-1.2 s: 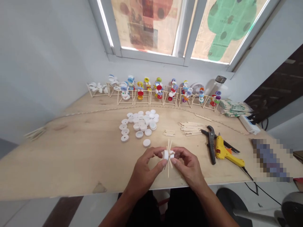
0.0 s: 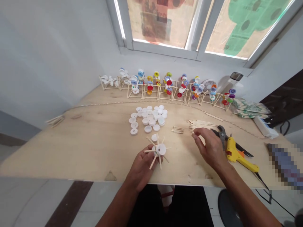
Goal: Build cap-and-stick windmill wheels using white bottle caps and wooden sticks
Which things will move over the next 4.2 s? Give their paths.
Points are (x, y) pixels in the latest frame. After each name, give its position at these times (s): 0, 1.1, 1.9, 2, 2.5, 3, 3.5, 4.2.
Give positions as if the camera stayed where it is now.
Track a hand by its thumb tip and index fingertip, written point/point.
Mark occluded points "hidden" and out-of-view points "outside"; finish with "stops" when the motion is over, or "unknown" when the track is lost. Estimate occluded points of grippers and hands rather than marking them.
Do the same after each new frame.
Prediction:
white bottle-cap wheel with wooden spokes: (159, 150) (164, 157) (165, 157) (166, 159) (168, 159) (167, 158) (169, 160) (170, 158)
long wooden stick: hidden hidden (182, 165) (181, 164) (169, 159) (171, 161) (168, 159) (169, 159)
left hand: (155, 152)/(158, 151) (161, 162)/(161, 151) (162, 163)/(163, 153) (164, 164)/(164, 154) (165, 166)/(165, 154) (164, 164)/(165, 153) (167, 165)/(166, 154) (167, 163)/(167, 153)
right hand: (193, 136)/(192, 136) (172, 160)/(169, 163) (184, 167)/(183, 172) (183, 166)/(181, 172) (177, 163)/(177, 166) (182, 169)/(180, 170) (181, 164)/(180, 169) (182, 163)/(180, 165)

